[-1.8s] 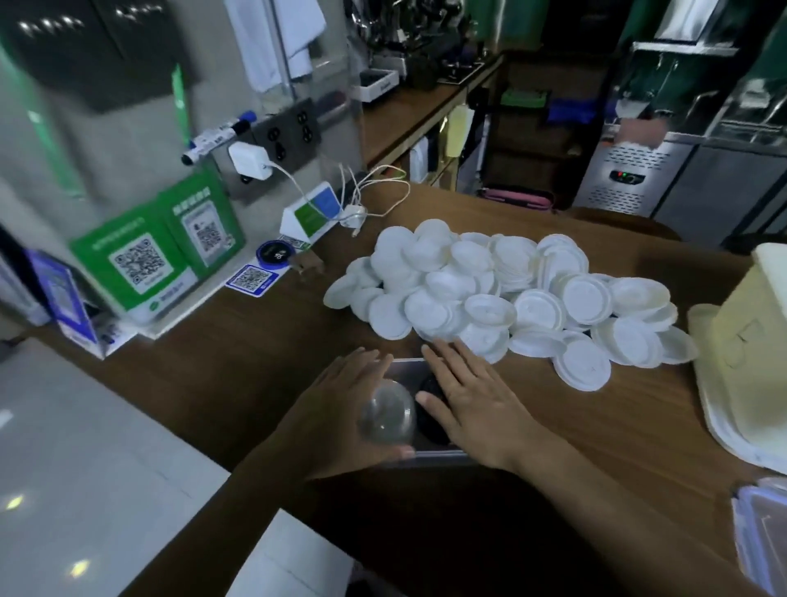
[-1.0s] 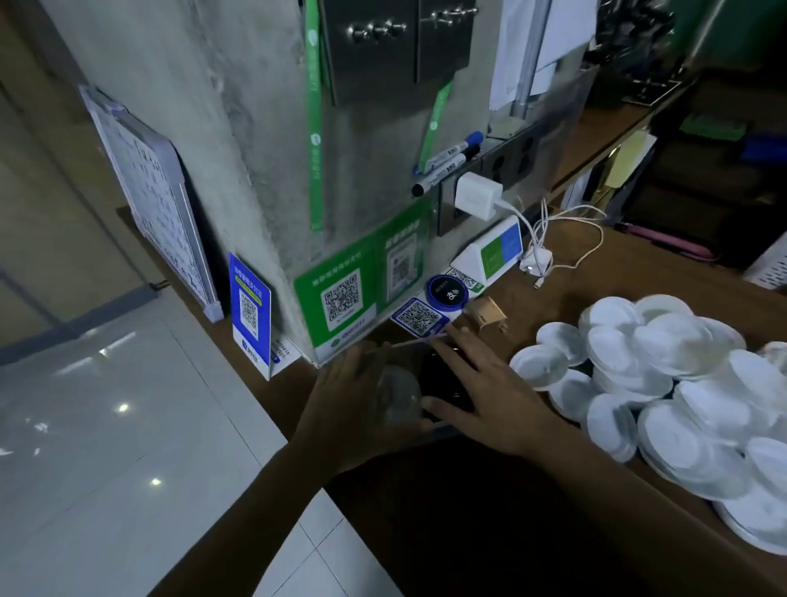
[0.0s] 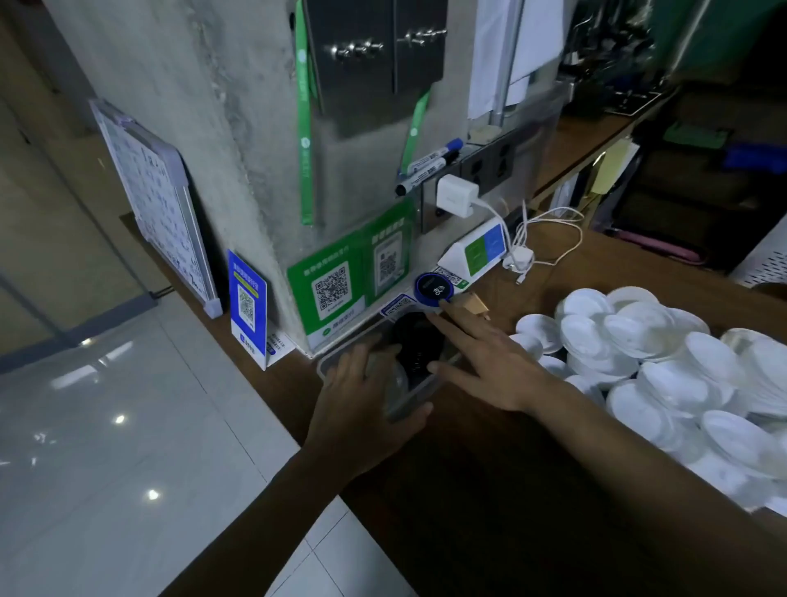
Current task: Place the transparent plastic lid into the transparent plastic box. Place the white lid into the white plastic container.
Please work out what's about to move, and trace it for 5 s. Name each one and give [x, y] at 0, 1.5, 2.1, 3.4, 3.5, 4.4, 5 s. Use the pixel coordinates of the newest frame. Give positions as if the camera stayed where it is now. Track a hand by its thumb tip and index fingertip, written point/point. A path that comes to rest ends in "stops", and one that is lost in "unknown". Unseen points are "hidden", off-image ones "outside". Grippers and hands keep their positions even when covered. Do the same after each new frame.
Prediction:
transparent plastic box: [393, 363] hidden hidden [378, 353] stops
left hand: [428, 408]/[397, 348] outside outside unknown
right hand: [434, 362]/[432, 310] outside outside outside outside outside outside

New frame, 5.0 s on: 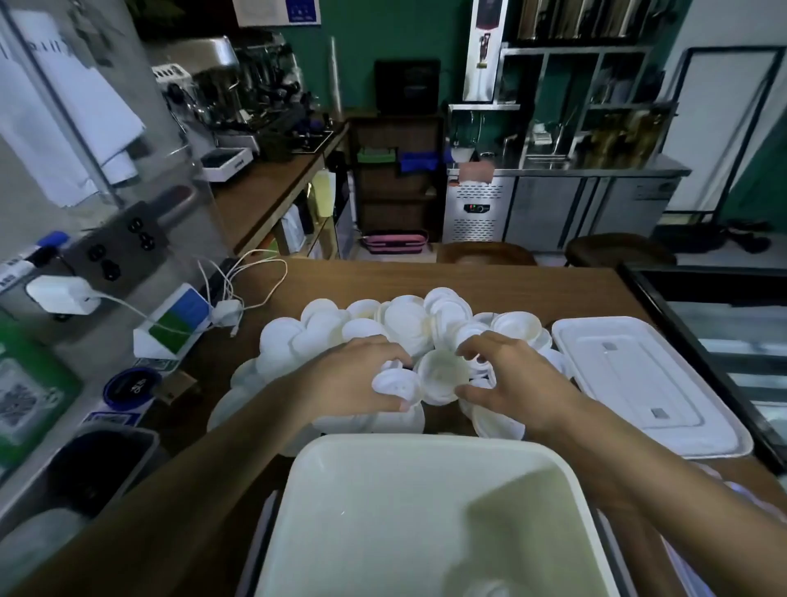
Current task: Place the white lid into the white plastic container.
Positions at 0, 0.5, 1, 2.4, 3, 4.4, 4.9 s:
white cup lid: [395, 384] [402, 384] [396, 384] [407, 444] [381, 538] [365, 537] [365, 537]
white cup lid: [441, 375] [440, 375] [442, 374] [470, 403] [457, 524] [436, 549] [436, 549]
left hand: [408, 402]/[409, 362] [412, 415]/[407, 372] [400, 406]/[407, 371] [413, 498]/[433, 406] [388, 590]/[401, 508] [419, 498]/[408, 480] [402, 414]/[413, 385]
right hand: [456, 390]/[458, 352] [433, 401]/[437, 341] [429, 397]/[434, 343] [462, 454]/[455, 368] [456, 583]/[430, 476] [424, 486]/[413, 459] [457, 410]/[451, 370]

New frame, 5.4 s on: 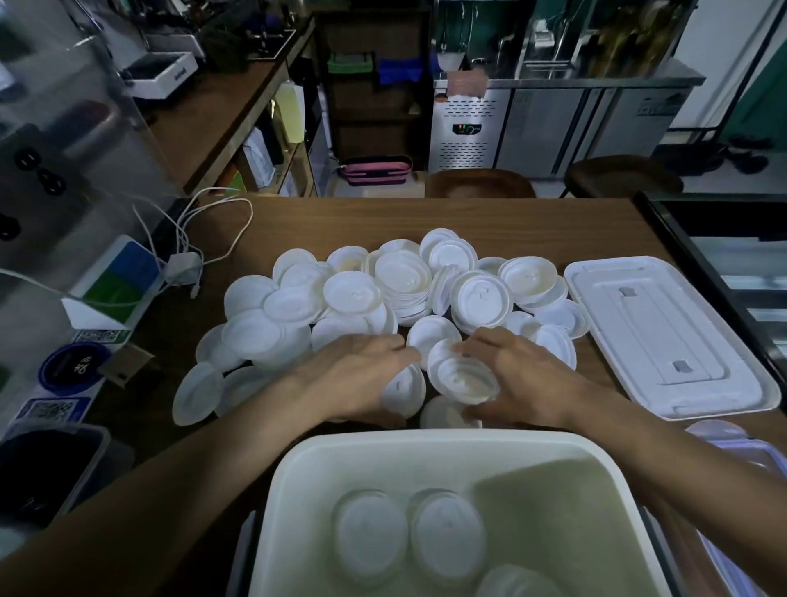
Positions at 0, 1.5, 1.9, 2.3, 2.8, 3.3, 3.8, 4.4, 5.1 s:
white cup lid: [403, 389] [399, 461] [405, 581] outside outside outside [421, 592] stops
white cup lid: [466, 379] [477, 471] [486, 578] [491, 545] [458, 537] [450, 536] stops
white cup lid: hidden hidden hidden hidden hidden hidden hidden [454, 387] [453, 357]
left hand: [407, 416]/[409, 375] [410, 565]/[427, 427] outside/[430, 586] outside outside outside [415, 591]/[423, 537] [355, 377]/[353, 356] [351, 351]/[329, 335]
right hand: [464, 416]/[446, 346] [476, 546]/[451, 408] outside/[463, 520] outside/[500, 517] [461, 590]/[478, 510] [463, 577]/[461, 498] [448, 551]/[438, 473] [451, 401]/[444, 354] [444, 390]/[446, 320]

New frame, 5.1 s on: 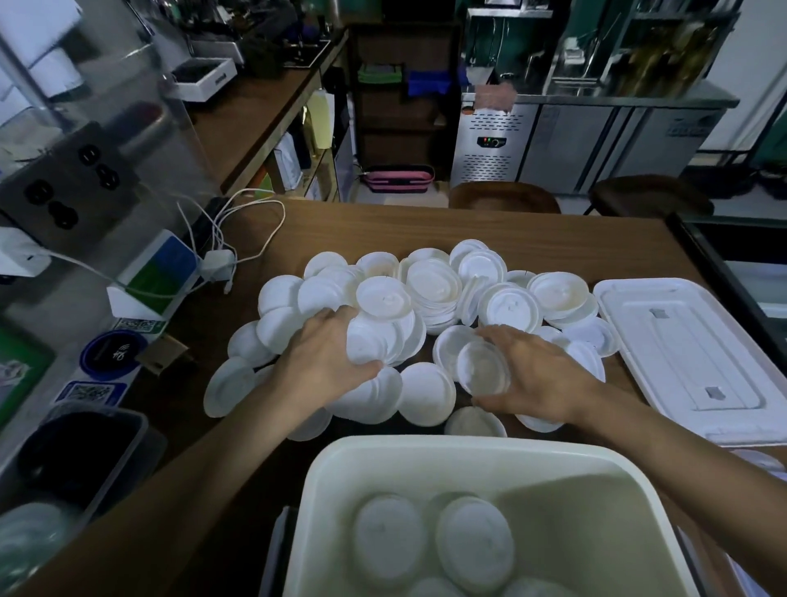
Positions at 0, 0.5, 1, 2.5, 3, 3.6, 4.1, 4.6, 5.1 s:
white cup lid: [365, 341] [364, 349] [434, 446] hidden [401, 527] [404, 514] stops
white cup lid: [482, 368] [502, 355] [537, 492] hidden [467, 518] [481, 518] stops
left hand: [380, 356]/[359, 338] [380, 384]/[370, 315] outside/[473, 442] unknown
right hand: [471, 400]/[475, 330] [490, 406]/[492, 308] [526, 585]/[523, 456] unknown

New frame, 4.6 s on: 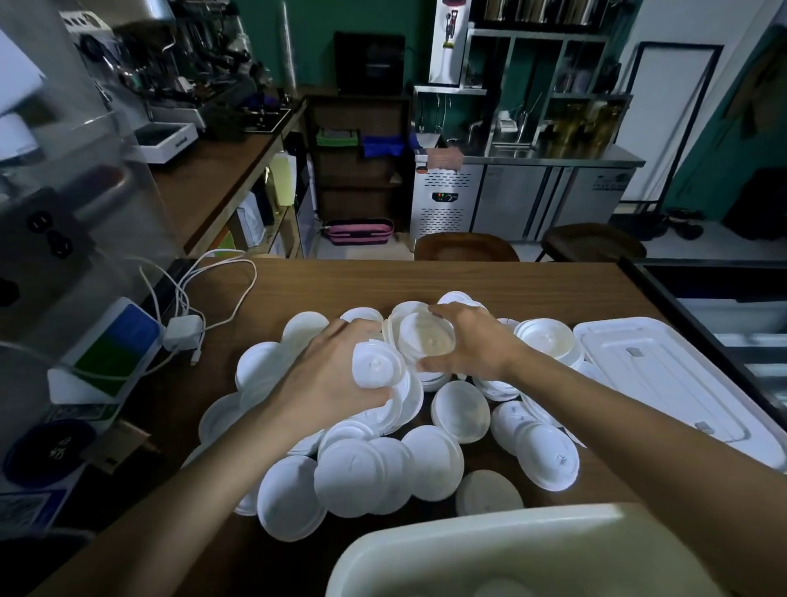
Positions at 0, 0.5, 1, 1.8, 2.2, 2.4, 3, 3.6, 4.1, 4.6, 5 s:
white cup lid: [376, 364] [370, 363] [382, 387] outside outside outside outside outside outside stops
white cup lid: [425, 335] [429, 331] [466, 350] outside outside outside outside outside outside stops
left hand: [391, 391]/[381, 328] [385, 395]/[379, 328] [405, 447]/[400, 323] outside outside outside outside outside outside/[496, 573] [392, 411]/[376, 367] [399, 416]/[372, 371]
right hand: [416, 365]/[430, 303] [419, 369]/[432, 307] [453, 400]/[460, 321] outside/[542, 558] outside/[525, 580] outside/[508, 574] outside/[488, 585] outside/[484, 585] [519, 579]/[523, 528] [447, 406]/[439, 334] [424, 404]/[418, 331]

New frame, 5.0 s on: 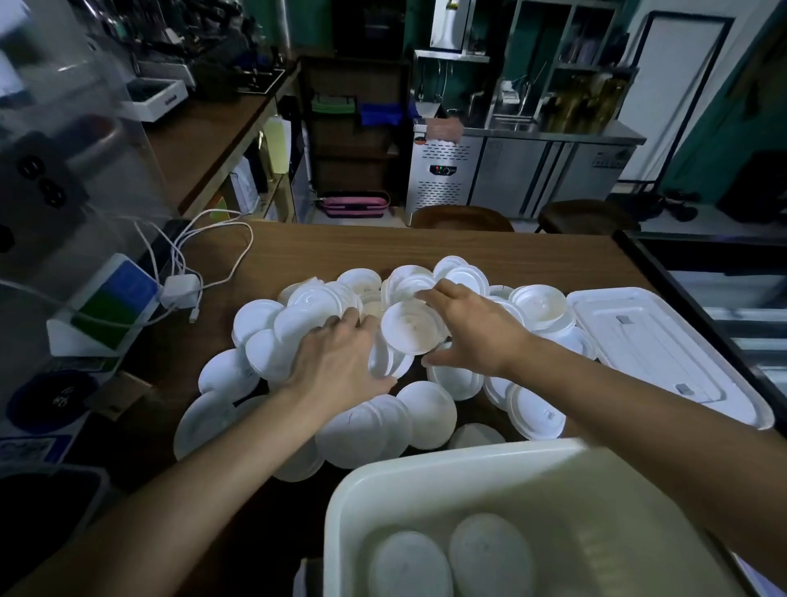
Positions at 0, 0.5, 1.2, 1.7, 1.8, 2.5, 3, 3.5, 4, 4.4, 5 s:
white cup lid: [379, 353] [377, 349] [369, 345] [377, 365] [379, 360] [486, 554] outside outside outside outside outside
white cup lid: [412, 327] [420, 325] [453, 330] [485, 376] [493, 388] [548, 517] [539, 574] [491, 567] [490, 573] [489, 576] [500, 593]
left hand: [397, 371]/[370, 329] [401, 379]/[380, 320] [400, 388]/[380, 320] [390, 402]/[361, 357] [387, 396]/[355, 363] outside/[498, 494] outside/[448, 571] outside/[432, 562] outside/[423, 554] outside/[427, 549] outside/[458, 555]
right hand: [421, 360]/[416, 291] [411, 362]/[421, 297] [442, 369]/[456, 301] [484, 420]/[489, 327] [491, 434]/[499, 342] [543, 581]/[519, 434] outside/[512, 496] outside/[489, 515] outside/[481, 537] outside/[482, 539] [496, 590]/[481, 507]

